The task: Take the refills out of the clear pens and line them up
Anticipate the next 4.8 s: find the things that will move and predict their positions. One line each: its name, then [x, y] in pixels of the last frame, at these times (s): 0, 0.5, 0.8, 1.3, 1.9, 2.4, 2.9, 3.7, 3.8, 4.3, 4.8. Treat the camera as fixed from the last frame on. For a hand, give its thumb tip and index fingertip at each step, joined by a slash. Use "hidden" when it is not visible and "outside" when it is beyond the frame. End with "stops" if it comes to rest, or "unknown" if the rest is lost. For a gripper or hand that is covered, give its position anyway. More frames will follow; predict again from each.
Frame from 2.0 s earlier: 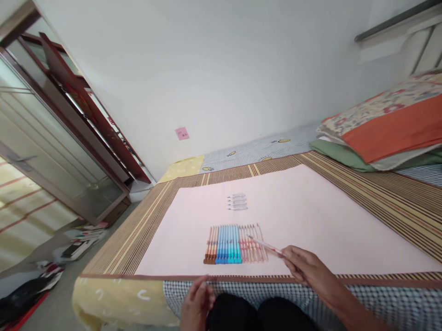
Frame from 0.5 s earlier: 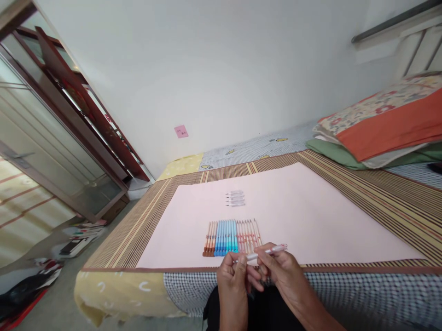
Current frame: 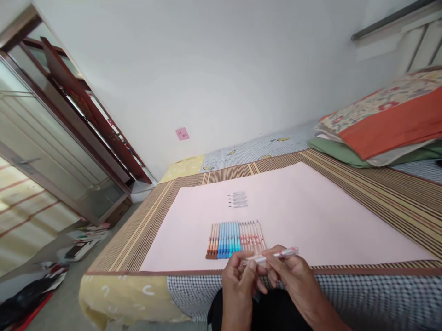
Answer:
clear pen barrel with pink pattern: [274, 256] [273, 259] [272, 256] [271, 258] [280, 273] [261, 235] [248, 200] [257, 200] stops
left hand: [255, 259]/[255, 258] [247, 257]/[263, 275] [252, 263]/[253, 254] [257, 264]/[255, 260] [253, 268]/[259, 278] [243, 231]/[248, 240] [238, 197]/[239, 204] [225, 200]/[230, 206] [225, 202]/[230, 207] stops
right hand: [267, 255]/[265, 265] [264, 258]/[264, 266] [267, 253]/[269, 268] [268, 253]/[269, 268] [270, 268]/[269, 278] [254, 230]/[255, 242] [246, 193]/[244, 202] [253, 196]/[256, 201] stops

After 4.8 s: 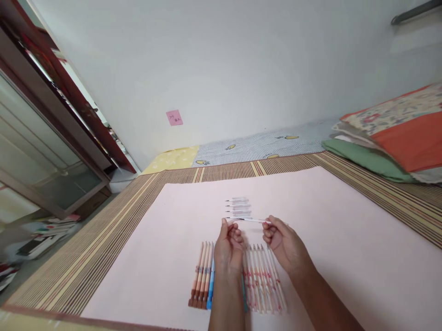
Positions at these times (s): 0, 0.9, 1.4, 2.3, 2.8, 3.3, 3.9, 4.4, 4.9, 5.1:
clear pen barrel with pink pattern: [274, 222] [284, 220] [284, 221] [283, 221] [286, 220] [266, 229] [258, 234] [264, 218] hidden hidden
white pen refill: [251, 220] [255, 220] [255, 222] [255, 222] [257, 221] [242, 236] [239, 237] [254, 253] [264, 263] [264, 265]
translucent pen front section: [229, 220] [232, 221] [234, 223] [236, 223] [236, 223] [224, 222] [208, 224] [236, 223] [251, 230] [250, 229]
left hand: [224, 219]/[232, 224] [227, 221]/[235, 225] [230, 221]/[236, 225] [232, 222]/[233, 222] [233, 222]/[235, 222] [221, 221]/[226, 223] [205, 221]/[210, 226] [232, 223]/[235, 226] [251, 227]/[250, 229] [250, 227]/[250, 228]
right hand: [268, 216]/[268, 223] [271, 214]/[272, 223] [272, 214]/[273, 223] [265, 218]/[267, 220] [268, 217]/[269, 219] [251, 228]/[253, 232] [254, 228]/[254, 234] [263, 222]/[260, 226] [257, 229]/[254, 229] [258, 229]/[259, 233]

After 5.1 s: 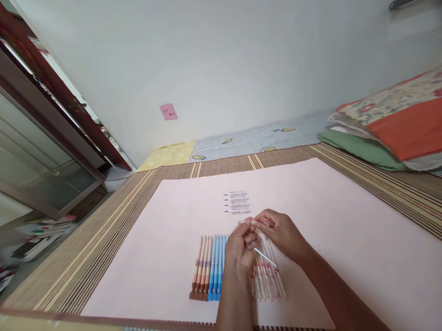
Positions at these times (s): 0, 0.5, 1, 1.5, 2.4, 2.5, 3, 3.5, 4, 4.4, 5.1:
white pen refill: [263, 256] [231, 240] [237, 239] [241, 241] [244, 241] [244, 242] [245, 242] [239, 234] [252, 215] [262, 191] [262, 192]
translucent pen front section: [249, 222] [257, 199] [257, 189] [259, 188] stops
left hand: [248, 220]/[248, 220] [214, 219]/[214, 218] [220, 218]/[219, 215] [223, 218]/[225, 216] [226, 219]/[228, 216] [226, 219]/[228, 216] [227, 219]/[229, 216] [225, 218]/[224, 214] [219, 212]/[223, 208] [221, 215]/[226, 211] [224, 216]/[228, 213]
right hand: [256, 221]/[257, 225] [265, 199]/[265, 200] [265, 189]/[265, 190] [266, 186]/[268, 190] [267, 189]/[265, 188] [266, 188]/[264, 189] [265, 188]/[263, 189] [254, 216]/[254, 218] [263, 212]/[262, 217] [268, 191]/[269, 193] [275, 190]/[275, 191]

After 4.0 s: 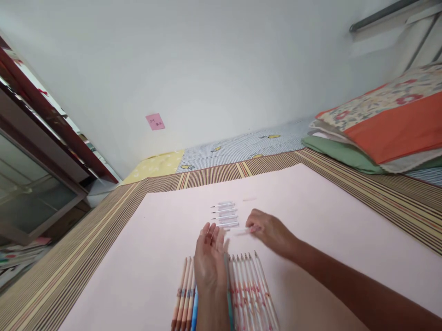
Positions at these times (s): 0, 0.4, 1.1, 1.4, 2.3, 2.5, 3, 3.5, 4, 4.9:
white pen refill: [240, 231] [251, 201] [252, 202] [250, 201] stops
left hand: [204, 230]/[209, 224] [207, 233]/[212, 228] [211, 234]/[214, 229] [211, 234]/[215, 229] [213, 235]/[217, 230] [214, 235]/[217, 231] [215, 235]/[218, 231] stops
right hand: [252, 226]/[251, 232] [257, 201]/[258, 203] [264, 200]/[265, 200] [260, 199]/[261, 202] [261, 197]/[261, 197] [257, 201]/[255, 202] [258, 201]/[256, 204] [255, 200]/[253, 204] [254, 200]/[251, 201] [254, 202]/[251, 198]

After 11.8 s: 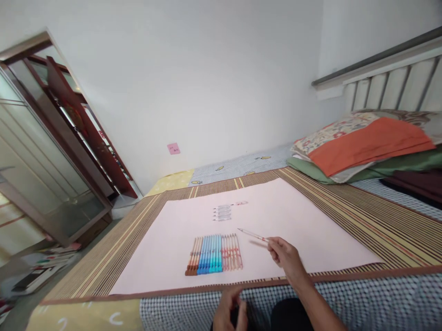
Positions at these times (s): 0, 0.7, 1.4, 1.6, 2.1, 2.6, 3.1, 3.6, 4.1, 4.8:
clear pen with pale barrel: [255, 235] [243, 210] [242, 212] [242, 214] [242, 213] [242, 213] [243, 215] [245, 216] [251, 214] [237, 218]
white pen refill: hidden hidden hidden hidden hidden hidden hidden [234, 216] [231, 215] [225, 213]
right hand: [267, 238]/[268, 246] [242, 207]/[242, 212] [239, 210]/[240, 215] [238, 211]/[239, 216] [239, 211]/[240, 216] [240, 211]/[241, 215] [239, 212]/[241, 217] [239, 213]/[242, 217] [243, 212]/[245, 216] [233, 215]/[231, 221]

